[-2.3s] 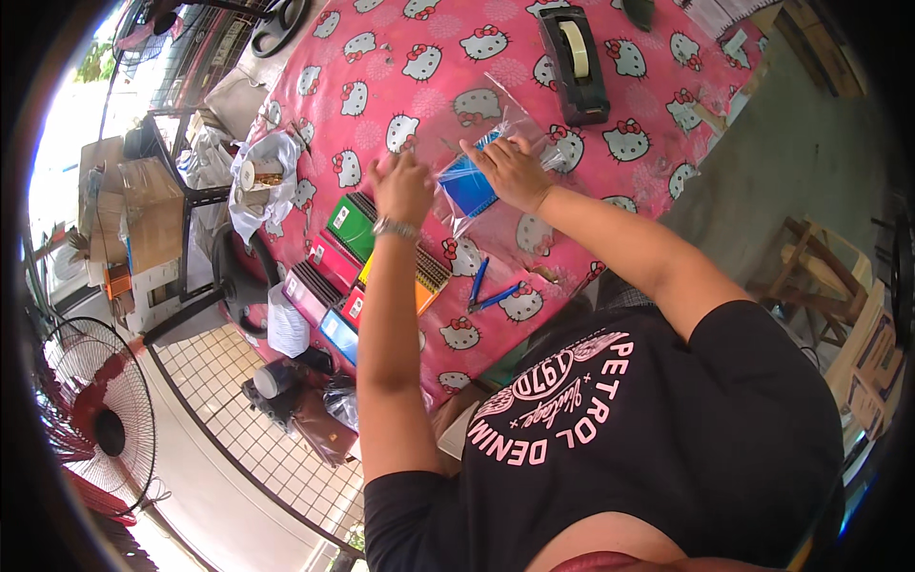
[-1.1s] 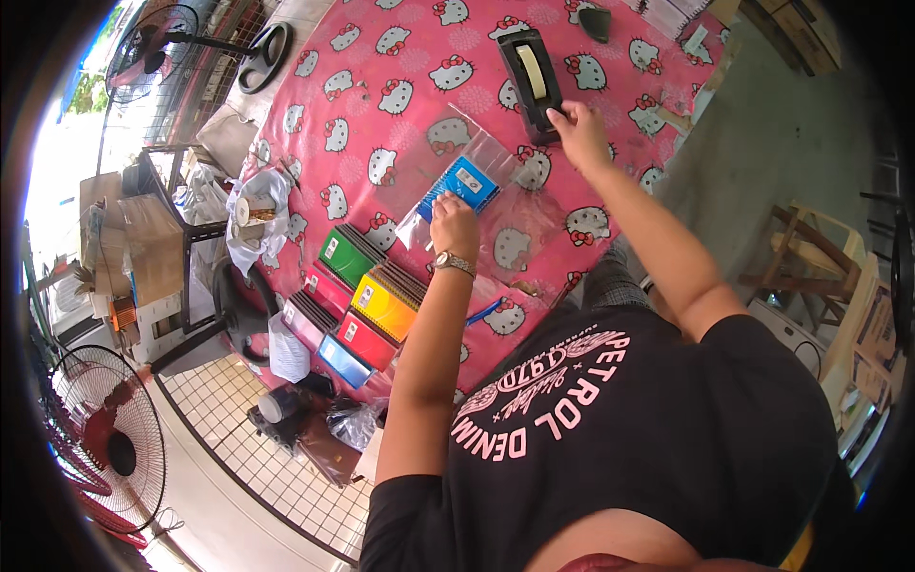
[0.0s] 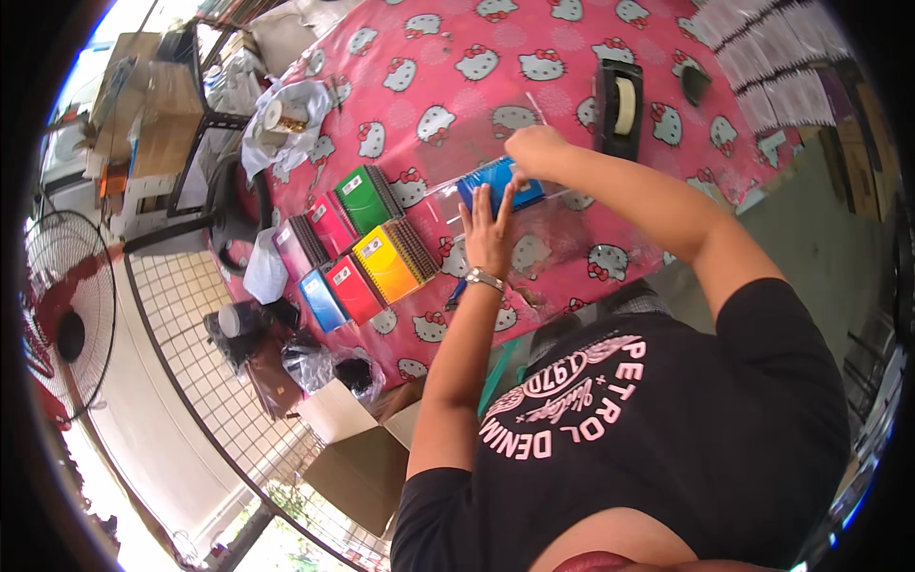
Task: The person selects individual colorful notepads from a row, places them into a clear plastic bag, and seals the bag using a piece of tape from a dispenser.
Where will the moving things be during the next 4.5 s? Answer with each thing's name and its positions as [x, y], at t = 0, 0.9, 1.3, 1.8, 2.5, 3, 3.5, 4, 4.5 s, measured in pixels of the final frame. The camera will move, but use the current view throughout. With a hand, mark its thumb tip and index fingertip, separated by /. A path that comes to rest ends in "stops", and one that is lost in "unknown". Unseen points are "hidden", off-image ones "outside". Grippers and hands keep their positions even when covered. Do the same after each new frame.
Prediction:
stack of notepads in clear plastic bag: [499, 187] [504, 232] [515, 231] [508, 230] [504, 247] [507, 233] [511, 232] [507, 239] [510, 232]
left hand: [509, 221]/[509, 185] [482, 262]/[487, 236] [524, 268]/[510, 235] [537, 277]/[531, 240] [495, 269]/[501, 235] [496, 245]/[491, 238] [500, 245]/[499, 205] [499, 260]/[498, 237] [506, 244]/[499, 239]
right hand: [518, 185]/[518, 153] [529, 277]/[524, 242] [615, 157]/[619, 154] [576, 195]/[576, 193] [515, 258]/[513, 233] [527, 210]/[534, 201] [626, 161]/[623, 169] [522, 227]/[531, 226] [509, 235]/[513, 208]

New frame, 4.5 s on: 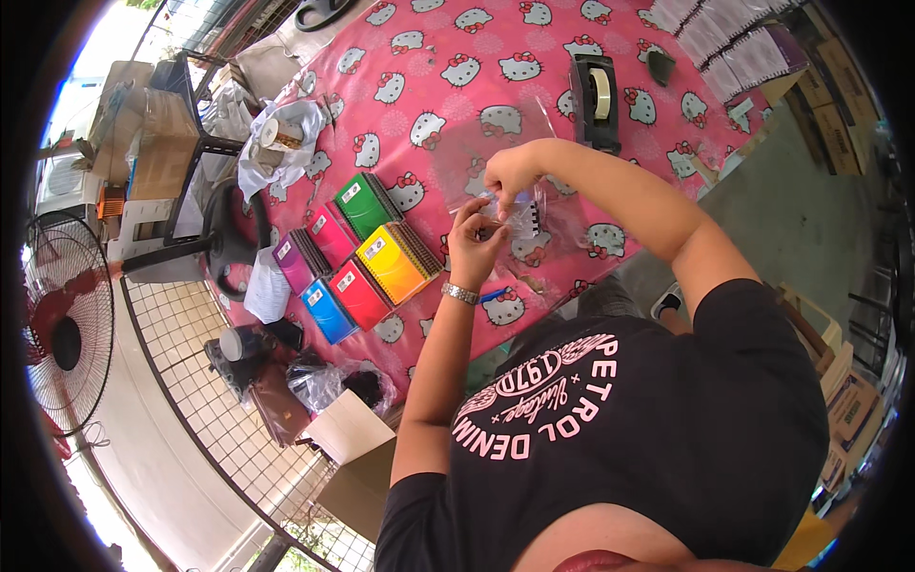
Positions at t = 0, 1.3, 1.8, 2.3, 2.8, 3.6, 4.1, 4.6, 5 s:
left hand: [506, 231]/[499, 228] [490, 253]/[473, 222] [433, 228]/[439, 209] [511, 248]/[496, 228] [547, 259]/[527, 218] [505, 257]/[492, 227] [499, 251]/[483, 204] [499, 240]/[492, 229] [498, 226]/[485, 224]
right hand: [508, 221]/[509, 197] [528, 240]/[500, 191] [545, 180]/[538, 168] [518, 255]/[510, 232] [603, 158]/[601, 161] [518, 256]/[526, 238] [512, 234]/[492, 195] [500, 236]/[481, 190] [603, 133]/[607, 134]

